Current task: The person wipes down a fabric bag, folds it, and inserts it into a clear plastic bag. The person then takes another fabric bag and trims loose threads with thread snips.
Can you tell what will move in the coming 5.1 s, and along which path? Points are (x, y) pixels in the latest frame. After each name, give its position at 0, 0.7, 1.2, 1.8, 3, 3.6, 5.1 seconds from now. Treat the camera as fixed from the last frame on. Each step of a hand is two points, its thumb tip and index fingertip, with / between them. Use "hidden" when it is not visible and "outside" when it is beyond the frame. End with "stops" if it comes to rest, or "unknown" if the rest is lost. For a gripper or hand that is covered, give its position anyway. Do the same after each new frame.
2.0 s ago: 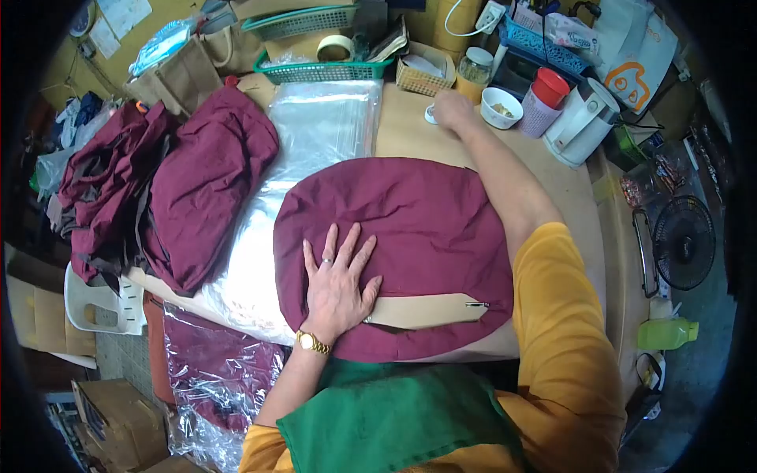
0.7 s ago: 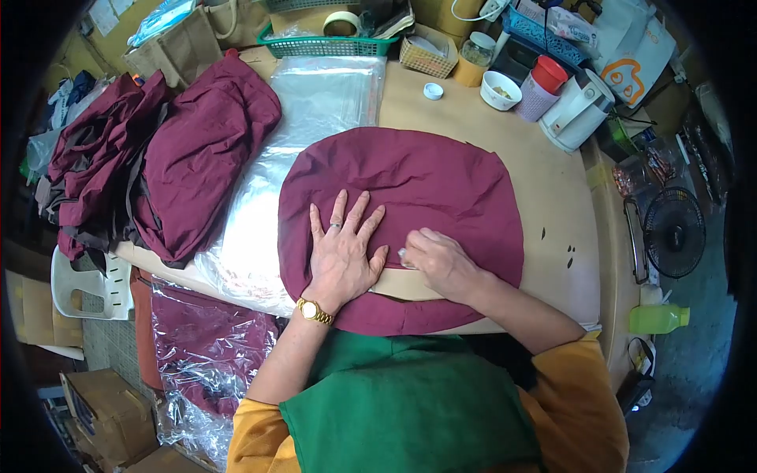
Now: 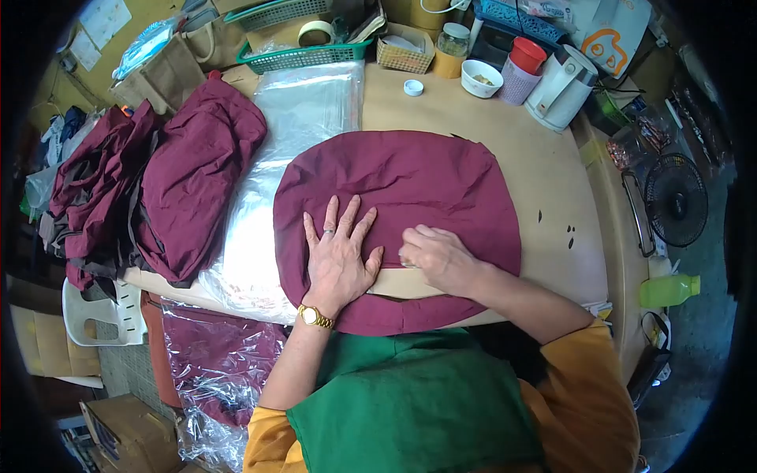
maroon fabric shoulder bag: (396, 203) (404, 204) (403, 206) (377, 214) (388, 205) stops
small white wiping cloth: (405, 260) (428, 254) (444, 250) (431, 265) (388, 255) hidden hidden
left hand: (377, 251)/(372, 210) (380, 250)/(375, 210) (382, 264)/(373, 223) (361, 249)/(353, 245) (380, 265)/(371, 253) (378, 267)/(371, 250) (377, 261)/(370, 245)
right hand: (411, 260)/(411, 261) (404, 261)/(407, 260) (448, 246)/(449, 247) (436, 265)/(434, 265) (392, 258)/(394, 258) (406, 268)/(408, 266) (389, 257)/(387, 254)

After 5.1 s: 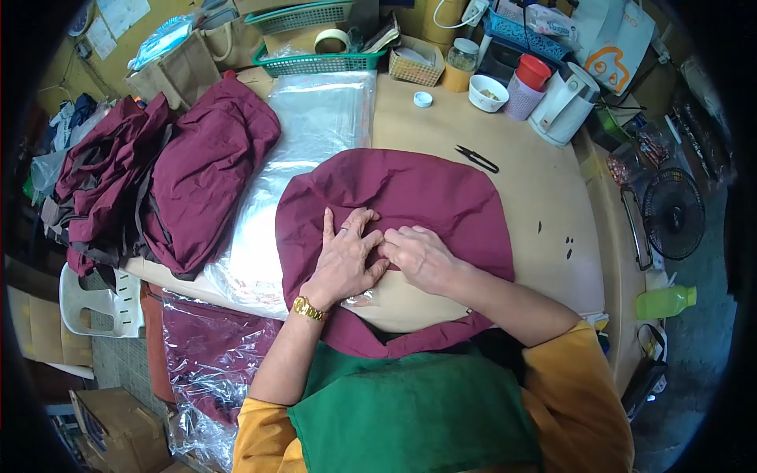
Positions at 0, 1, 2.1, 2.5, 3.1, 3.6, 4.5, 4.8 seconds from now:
maroon fabric shoulder bag: (395, 206) (400, 192) (391, 171) (390, 171) (412, 162) (417, 162) (423, 166) (424, 167)
small white wiping cloth: hidden hidden hidden hidden (406, 249) (399, 250) (389, 281) (390, 262)
left hand: (383, 263)/(377, 247) (397, 262)/(391, 252) (348, 272)/(334, 249) (382, 273)/(364, 250) (394, 275)/(388, 247) (392, 275)/(384, 240) (387, 273)/(369, 239) (385, 275)/(367, 240)
right hand: (395, 259)/(393, 255) (429, 222)/(434, 223) (436, 193)/(441, 193) (440, 188)/(448, 185) (416, 246)/(418, 245) (400, 253)/(404, 256) (394, 283)/(400, 282) (395, 262)/(404, 263)

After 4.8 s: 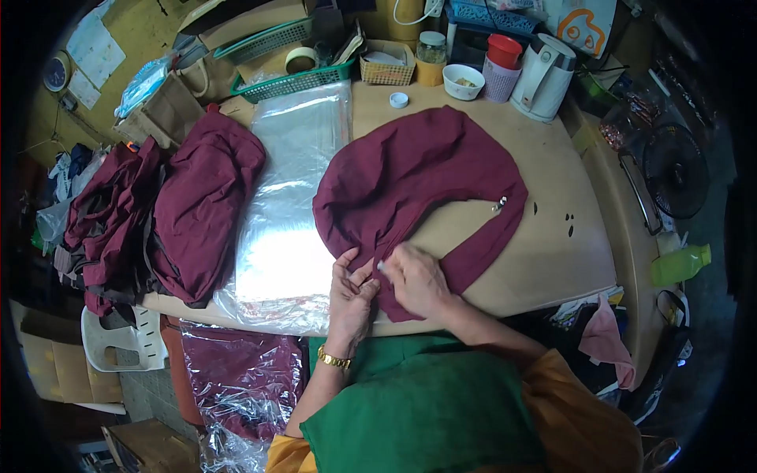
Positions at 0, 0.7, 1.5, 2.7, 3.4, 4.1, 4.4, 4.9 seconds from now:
maroon fabric shoulder bag: (402, 169) (375, 190) (346, 186) (342, 187) (353, 190) (380, 237) (365, 54) (385, 249)
small white wiping cloth: (382, 267) (428, 221) (422, 257) (403, 259) (397, 96) (375, 98) stops
left hand: (379, 281)/(358, 249) (438, 346)/(431, 332) (413, 284)/(406, 250) (407, 284)/(386, 239) (313, 274)/(300, 244) (283, 228)/(278, 223) (155, 147)/(155, 136) (300, 321)/(278, 292)
right hand: (387, 266)/(396, 266) (411, 226)/(420, 222) (424, 260)/(418, 252) (406, 262)/(407, 261) (407, 92)/(414, 87) (464, 178)/(463, 178) (580, 36)/(573, 33) (485, 159)/(486, 152)

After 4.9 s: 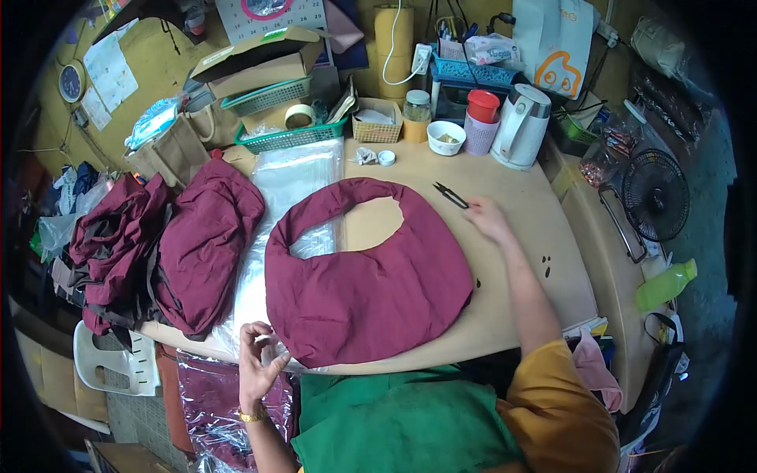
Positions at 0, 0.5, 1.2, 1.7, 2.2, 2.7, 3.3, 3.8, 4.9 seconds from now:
maroon fabric shoulder bag: (369, 296) (367, 294) (378, 290) (396, 279) (388, 288) (389, 291) (366, 301) (334, 298) (384, 290)
black thread snips: (452, 195) (395, 166) stops
left hand: (293, 356)/(273, 329) (298, 340)/(294, 331) (270, 301)/(278, 308) (327, 345)/(304, 331) (332, 346)/(337, 357) (308, 329)/(316, 341) (272, 312)/(279, 317) (412, 311)/(395, 271) (451, 325)/(440, 285)
right hand: (464, 211)/(465, 204) (463, 293)/(461, 277) (476, 246)/(472, 243) (323, 305)/(331, 299) (327, 271)/(338, 279) (310, 291)/(326, 294) (406, 286)/(439, 286) (389, 283)/(416, 276) (465, 288)/(473, 269)

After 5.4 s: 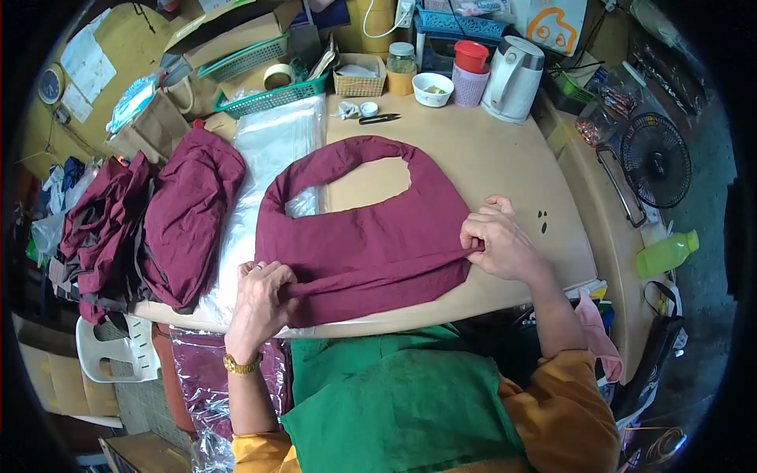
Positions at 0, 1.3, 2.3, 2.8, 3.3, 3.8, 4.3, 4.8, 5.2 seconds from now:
maroon fabric shoulder bag: (367, 254) (374, 242) (360, 238) (355, 238) (375, 237) (369, 238) (365, 245) (373, 245) (378, 262)
left hand: (292, 302)/(289, 286) (303, 303)/(299, 299) (277, 285)/(232, 268) (359, 306)/(350, 260) (393, 271)/(399, 256) (379, 281)/(381, 280) (290, 311)/(288, 308) (360, 263)/(340, 226) (338, 279)/(315, 244)
right hand: (471, 256)/(473, 246) (476, 260)/(470, 255) (395, 249)/(405, 202) (451, 272)/(454, 229) (476, 247)/(479, 228) (447, 224)/(450, 208) (413, 243)/(421, 203) (414, 263)/(428, 210) (422, 279)/(433, 225)

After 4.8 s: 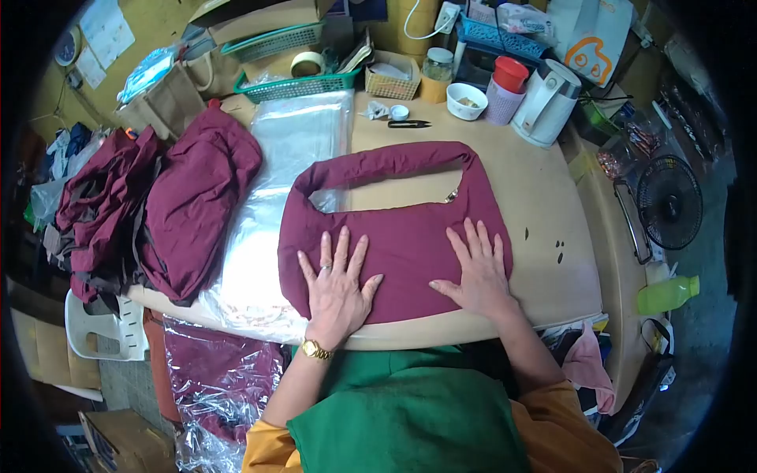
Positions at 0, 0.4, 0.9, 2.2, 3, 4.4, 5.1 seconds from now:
maroon fabric shoulder bag: (396, 260) (401, 279) (405, 281) (382, 274) (374, 277) (404, 271) (426, 282)
left hand: (379, 277)/(363, 236) (355, 292)/(335, 253) (396, 244)/(362, 209) (294, 208)/(323, 209) (291, 213)/(327, 205) (329, 219)/(338, 200) (437, 299)/(444, 255)
right hand: (434, 282)/(454, 230) (441, 300)/(458, 246) (416, 242)/(432, 208) (297, 194)/(315, 190) (298, 161)/(320, 167) (460, 175)/(466, 180) (461, 246)/(478, 232)

